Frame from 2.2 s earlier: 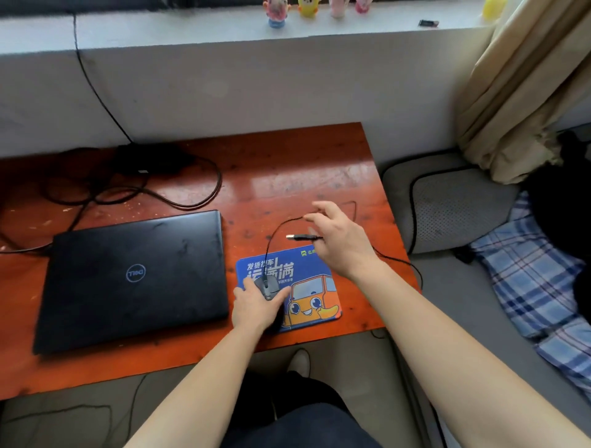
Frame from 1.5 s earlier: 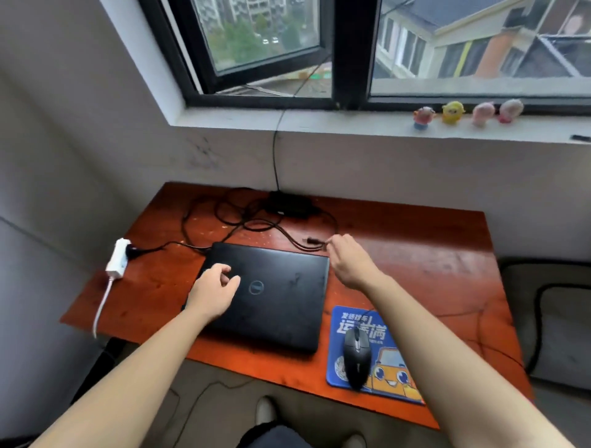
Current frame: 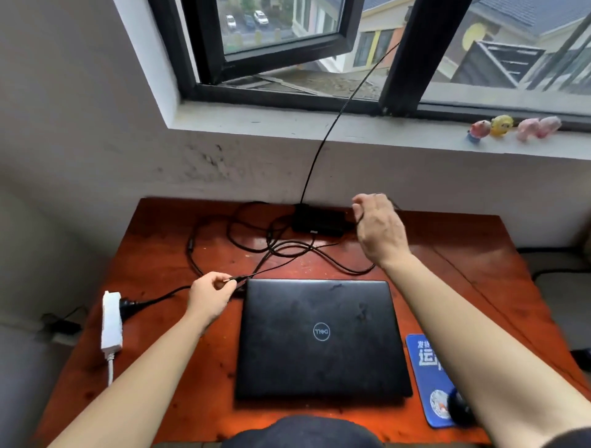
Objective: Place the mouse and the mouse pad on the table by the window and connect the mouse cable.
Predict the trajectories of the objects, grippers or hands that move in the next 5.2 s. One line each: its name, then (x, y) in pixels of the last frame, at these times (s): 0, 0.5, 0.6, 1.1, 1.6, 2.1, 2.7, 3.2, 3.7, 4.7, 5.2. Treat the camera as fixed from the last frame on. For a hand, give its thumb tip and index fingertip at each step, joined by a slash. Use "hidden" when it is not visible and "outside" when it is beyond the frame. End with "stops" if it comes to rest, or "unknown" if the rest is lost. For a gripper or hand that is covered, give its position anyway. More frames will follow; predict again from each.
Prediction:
black wired mouse: (461, 407) (461, 407) (461, 407) (461, 407) (461, 407) (461, 407) (461, 407) (470, 391) (465, 365) (462, 371) (460, 374)
thin black mouse cable with USB plug: (235, 279) (216, 313) (219, 318) (275, 297) (400, 315) (480, 354) (412, 308) (394, 314) (371, 302) (261, 300) (188, 310)
left hand: (234, 283)/(233, 282) (207, 322)/(204, 328) (209, 324)/(207, 322) (272, 314)/(273, 310) (408, 333)/(407, 336) (484, 366)/(475, 360) (411, 314)/(408, 318) (397, 323)/(398, 328) (375, 310)/(377, 312) (270, 299)/(274, 297) (183, 293)/(191, 286)
right hand: (360, 205)/(360, 202) (304, 297)/(301, 278) (306, 300)/(305, 270) (364, 340)/(380, 311) (540, 408)/(577, 428) (589, 442)/outside (500, 363)/(524, 344) (483, 394)/(462, 372) (451, 367)/(483, 350) (413, 302)/(408, 291) (320, 247)/(325, 239)

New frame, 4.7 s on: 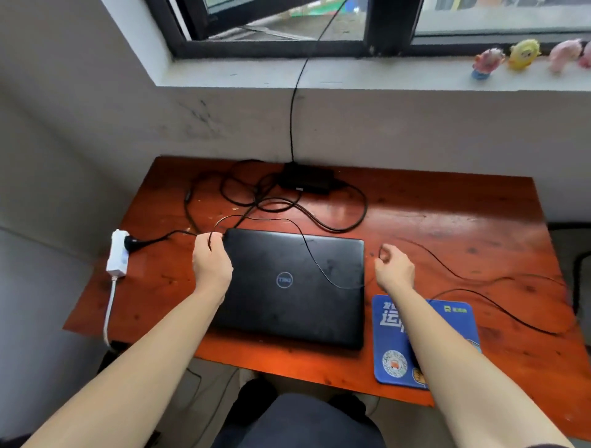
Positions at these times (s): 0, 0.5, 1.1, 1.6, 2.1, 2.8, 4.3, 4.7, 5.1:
thin black mouse cable with USB plug: (211, 238) (151, 242) (187, 267) (191, 264) (195, 263) (204, 268) (207, 268) (210, 268) (204, 269)
left hand: (213, 236)/(221, 237) (154, 229)/(159, 224) (181, 264)/(184, 266) (189, 272)/(193, 263) (194, 265)/(197, 260) (204, 268)/(209, 268) (208, 270)/(211, 266) (209, 269)/(214, 265) (201, 261)/(209, 250)
right hand: (379, 261)/(380, 250) (275, 196)/(283, 189) (219, 272)/(234, 253) (222, 271)/(235, 252) (226, 269)/(241, 250) (231, 270)/(246, 252) (231, 270)/(247, 252) (230, 271)/(247, 253) (223, 270)/(240, 249)

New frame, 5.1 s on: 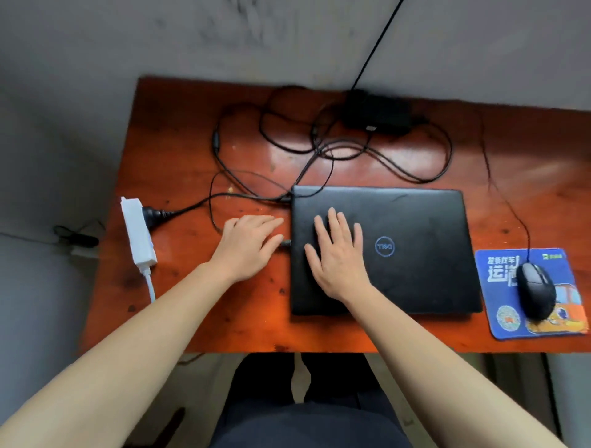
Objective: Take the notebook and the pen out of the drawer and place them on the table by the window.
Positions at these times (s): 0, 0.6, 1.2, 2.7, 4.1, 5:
left hand: (279, 235)/(280, 219) (187, 145)/(140, 91) unknown
right hand: (309, 244)/(322, 215) (347, 140)/(359, 79) outside unknown

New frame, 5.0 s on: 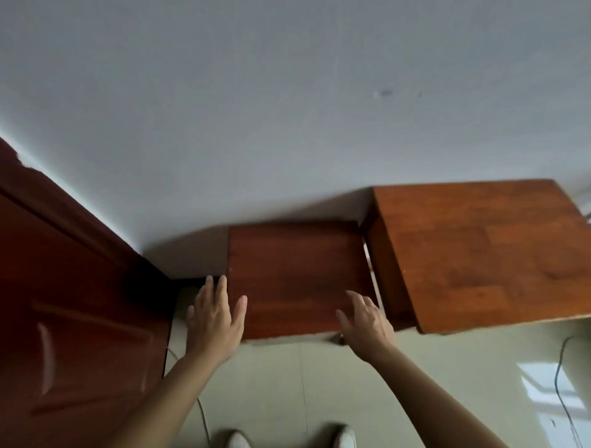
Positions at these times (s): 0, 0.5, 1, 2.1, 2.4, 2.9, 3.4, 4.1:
wooden drawer: (291, 339) (291, 339) (299, 339) (304, 366) (304, 368) (305, 368) (303, 354) (303, 354)
gray ring-bound notebook: hidden hidden hidden (294, 355) (294, 355) (295, 356) (310, 384) (303, 332)
left hand: (242, 299)/(220, 277) (249, 352)/(236, 338) (257, 341)/(249, 331) (265, 393)/(261, 389) (262, 384)/(263, 382) (250, 375)/(253, 378) (268, 359)/(271, 375) (270, 331)/(259, 320)
right hand: (337, 311)/(347, 293) (334, 352)/(345, 339) (343, 343)/(356, 326) (351, 394)/(361, 376) (360, 402)/(364, 382) (329, 353)/(332, 357) (351, 374)/(348, 393) (348, 342)/(342, 346)

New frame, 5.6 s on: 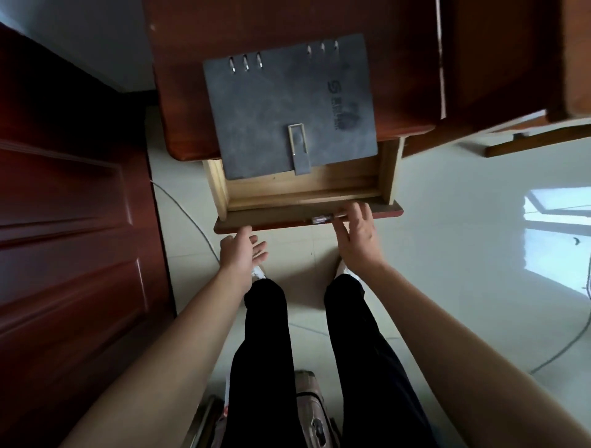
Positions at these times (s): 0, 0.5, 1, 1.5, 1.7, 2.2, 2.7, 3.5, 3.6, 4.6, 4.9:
wooden drawer: (307, 196) (304, 191) (307, 168) hidden hidden hidden hidden hidden hidden hidden hidden
gray ring-bound notebook: (291, 106) (291, 106) (291, 106) (292, 106) (297, 109) (347, 171) hidden outside outside outside outside
black and silver pen: (331, 218) (413, 228) (408, 139) (357, 167) (390, 148) hidden hidden hidden hidden hidden hidden
left hand: (250, 229)/(250, 233) (262, 231)/(270, 223) (248, 191)/(248, 164) (213, 206)/(219, 191) (194, 177)/(198, 174) (285, 32)/(283, 58) unknown
right hand: (336, 217)/(338, 213) (396, 221)/(389, 215) (380, 138)/(383, 130) (355, 141)/(330, 146) (320, 149)/(337, 158) (550, 226)/(580, 200) unknown

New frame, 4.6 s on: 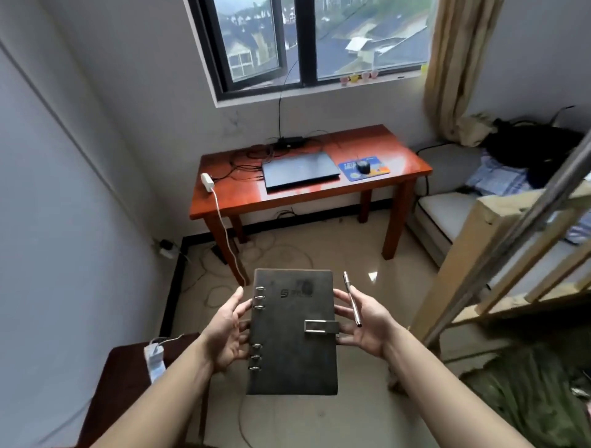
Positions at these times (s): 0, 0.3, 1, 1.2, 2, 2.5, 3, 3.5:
gray ring-bound notebook: (294, 331) (296, 257) (337, 150) (352, 140) (372, 136) (370, 141) (371, 134) (371, 134)
black and silver pen: (352, 298) (340, 229) (371, 140) (383, 132) (387, 125) (381, 128) (383, 123) (356, 137)
left hand: (242, 288)/(261, 299) (254, 224)/(270, 237) (320, 125)/(327, 133) (337, 117)/(344, 125) (358, 120)/(362, 129) (358, 128)/(363, 135) (355, 118)/(352, 129) (337, 141)/(326, 146)
right hand: (350, 287)/(328, 294) (338, 220)/(322, 229) (370, 133)/(359, 138) (382, 126)/(371, 132) (384, 119)/(380, 128) (379, 127)/(377, 136) (381, 125)/(379, 128) (357, 138)/(356, 142)

